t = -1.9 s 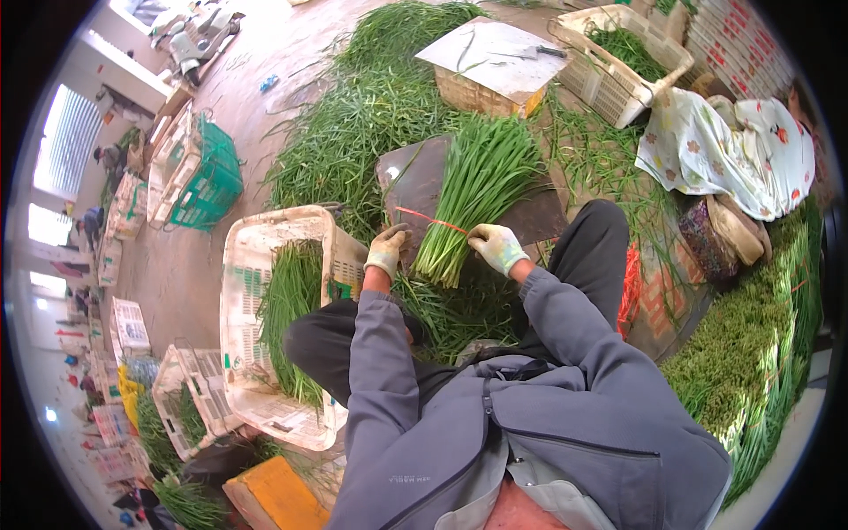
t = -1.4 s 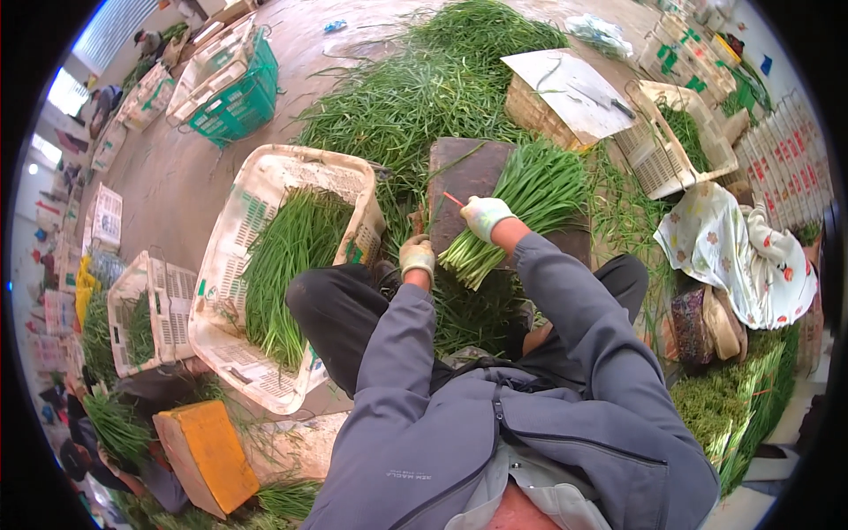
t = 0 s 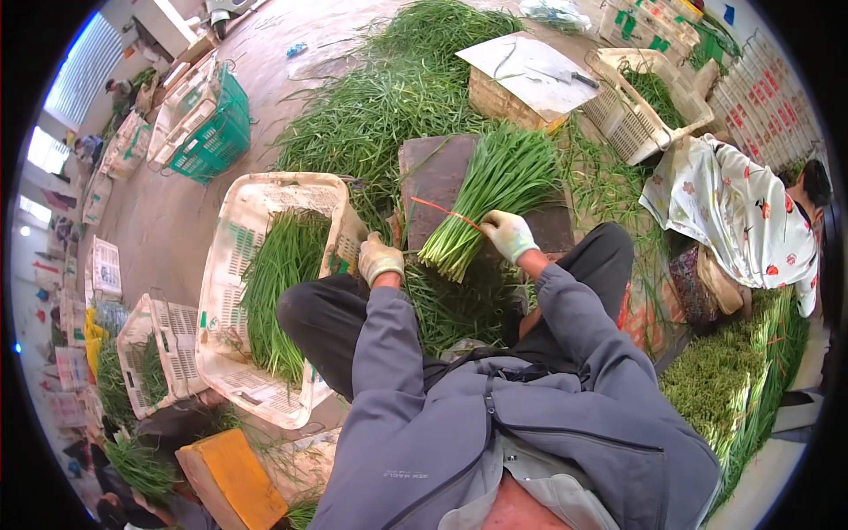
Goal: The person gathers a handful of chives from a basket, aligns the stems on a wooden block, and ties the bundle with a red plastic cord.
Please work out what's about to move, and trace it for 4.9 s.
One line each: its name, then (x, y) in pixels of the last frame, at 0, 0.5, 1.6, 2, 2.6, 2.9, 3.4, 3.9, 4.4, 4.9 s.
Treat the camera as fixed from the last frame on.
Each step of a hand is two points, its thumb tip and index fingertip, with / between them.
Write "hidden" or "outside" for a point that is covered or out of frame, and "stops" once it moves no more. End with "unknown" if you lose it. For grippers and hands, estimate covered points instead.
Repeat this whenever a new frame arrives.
bundle of green chives: (490, 196) (496, 188) (509, 201) (516, 212) (520, 214) (522, 213) (511, 215) (483, 203) (477, 199) (446, 200)
red plastic cord: (464, 219) (463, 215) (472, 218) (482, 239) (474, 235) (485, 244) (484, 244) (472, 228) (468, 239) (440, 242)
left hand: (386, 247)/(378, 236) (478, 250)/(440, 218) (458, 251)/(452, 222) (481, 264)/(449, 215) (477, 273)/(454, 240) (475, 272)/(455, 240) (475, 271)/(453, 242) (452, 242)/(472, 243) (482, 272)/(468, 258) (452, 263)/(439, 244)
right hand: (481, 226)/(483, 223) (478, 219)/(483, 219) (477, 204)/(478, 206) (493, 232)/(493, 235) (477, 231)/(482, 230) (495, 224)/(500, 219) (527, 218)/(520, 212) (486, 230)/(473, 244) (473, 246)/(480, 243) (474, 242)/(469, 239)

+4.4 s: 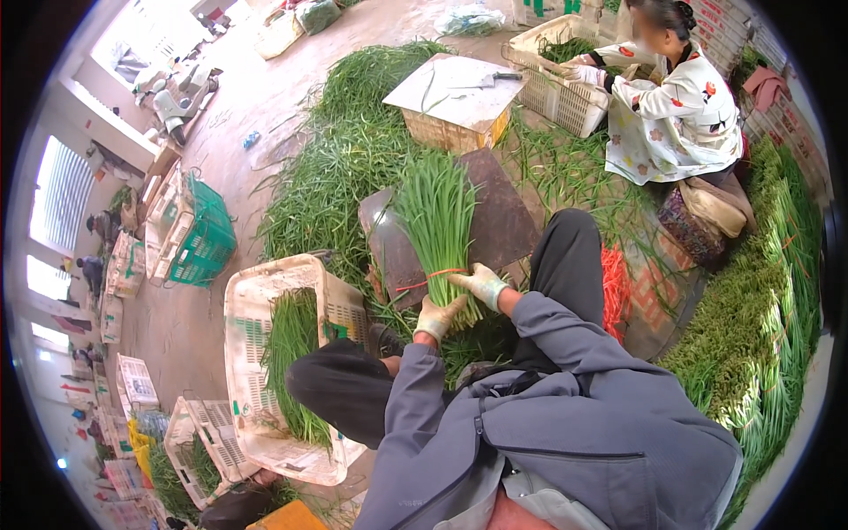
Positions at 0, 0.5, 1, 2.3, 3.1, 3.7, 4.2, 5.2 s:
bundle of green chives: (440, 232) (412, 243) (414, 241) (420, 247) (412, 240) stops
red plastic cord: (444, 272) (420, 282) (419, 277) (425, 268) (415, 247) (418, 232) stops
left hand: (465, 298)/(452, 288) (435, 299)/(421, 285) (434, 300)/(413, 280) (422, 296)/(429, 287) (403, 275)/(425, 262) (419, 253)/(437, 241) (417, 252)/(437, 240) (415, 262)/(435, 248)
right hand: (449, 277)/(458, 271) (448, 274)/(446, 271) (434, 265)/(435, 261) (448, 254)/(446, 266) (452, 311)/(454, 288) (462, 306)/(468, 299) (468, 321)/(470, 317) (469, 291)/(467, 300)

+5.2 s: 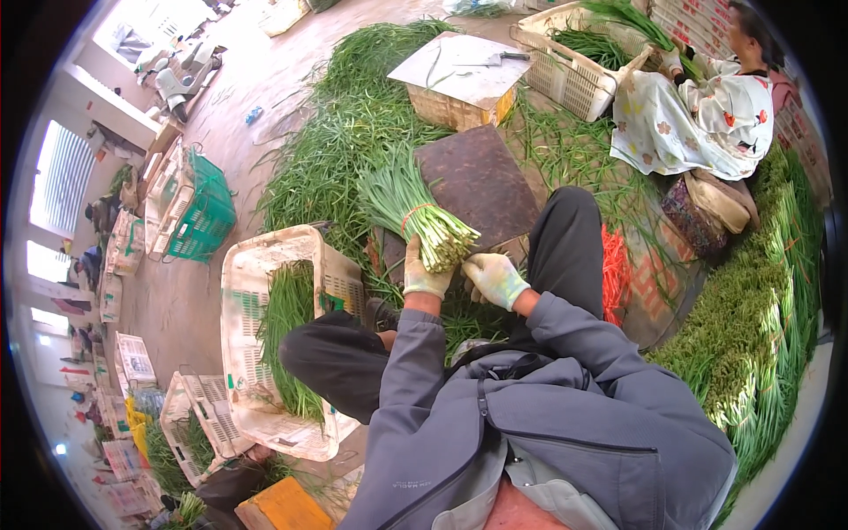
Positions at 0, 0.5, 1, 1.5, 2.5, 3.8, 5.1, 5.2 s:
bundle of green chives: (413, 207) (414, 212) (419, 212) (458, 202) (460, 206) (461, 208) (481, 205) (471, 203)
red plastic cord: (416, 207) (420, 214) (428, 223) (426, 235) (430, 224) (428, 223) (449, 224) (439, 224)
left hand: (412, 234)/(433, 221) (417, 242)/(435, 230) (433, 249)/(431, 238) (430, 268)/(411, 238) (339, 279)/(335, 277) (394, 268)/(393, 267) (384, 228)/(366, 222) (395, 227)/(376, 213)
right hand: (466, 265)/(464, 274) (458, 267)/(461, 278) (450, 232)/(451, 228) (445, 256)/(447, 259) (427, 219)/(433, 229) (403, 264)/(396, 255) (458, 244)/(465, 231) (442, 240)/(445, 227)

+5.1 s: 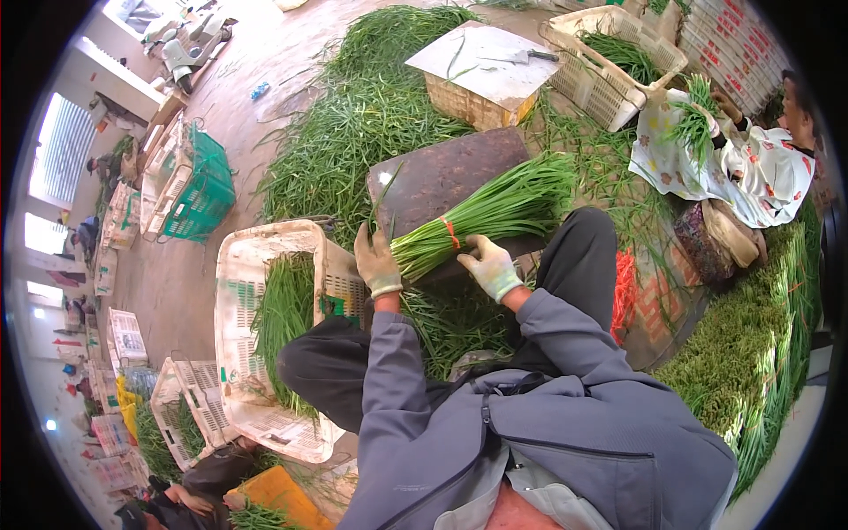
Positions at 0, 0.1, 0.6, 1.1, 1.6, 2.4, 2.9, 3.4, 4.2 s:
bundle of green chives: (488, 215) (478, 213) (484, 212) (477, 197) (515, 144) hidden (803, 318) hidden hidden
red plastic cord: (452, 233) (441, 234) (440, 217) (443, 235) (452, 217) (802, 400) hidden hidden hidden
left hand: (381, 233)/(361, 224) (393, 234)/(373, 218) (443, 254)/(427, 233) (447, 243)/(425, 235) (470, 236)/(470, 189) (437, 140)/(418, 115) (394, 194)/(373, 166) (325, 276)/(310, 252) (333, 284)/(319, 259)
right hand: (460, 256)/(468, 241) (444, 253)/(448, 237) (429, 213)/(429, 237) (452, 248)/(457, 271) (492, 246)/(502, 209) unknown

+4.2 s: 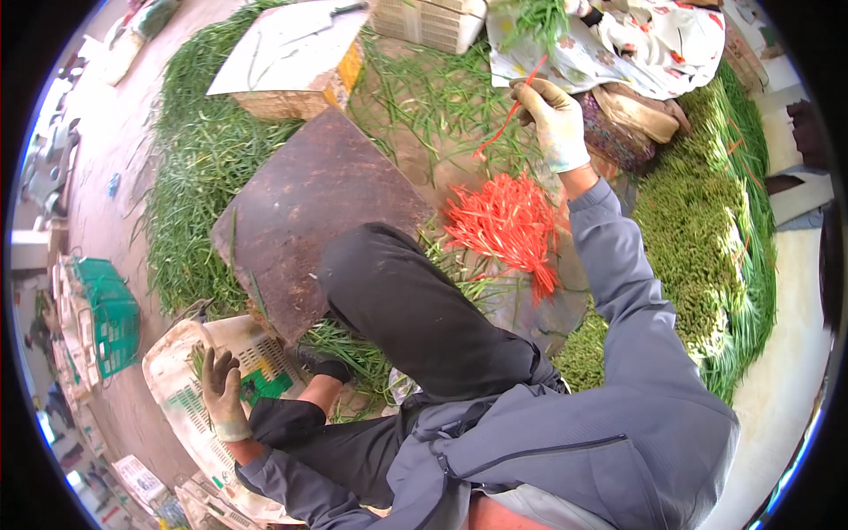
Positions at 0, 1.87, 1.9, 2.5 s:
red plastic cord: (511, 113) (334, 235) stops
loose chive scraps: (355, 355) (392, 326) (395, 322) (349, 332)
left hand: (232, 371)/(211, 349) (355, 343)/(370, 365) (354, 344)/(370, 363) (327, 335)/(345, 331)
right hand: (519, 91)/(510, 88) (388, 278)/(392, 256) (387, 288)/(393, 260) (337, 319)/(347, 323)

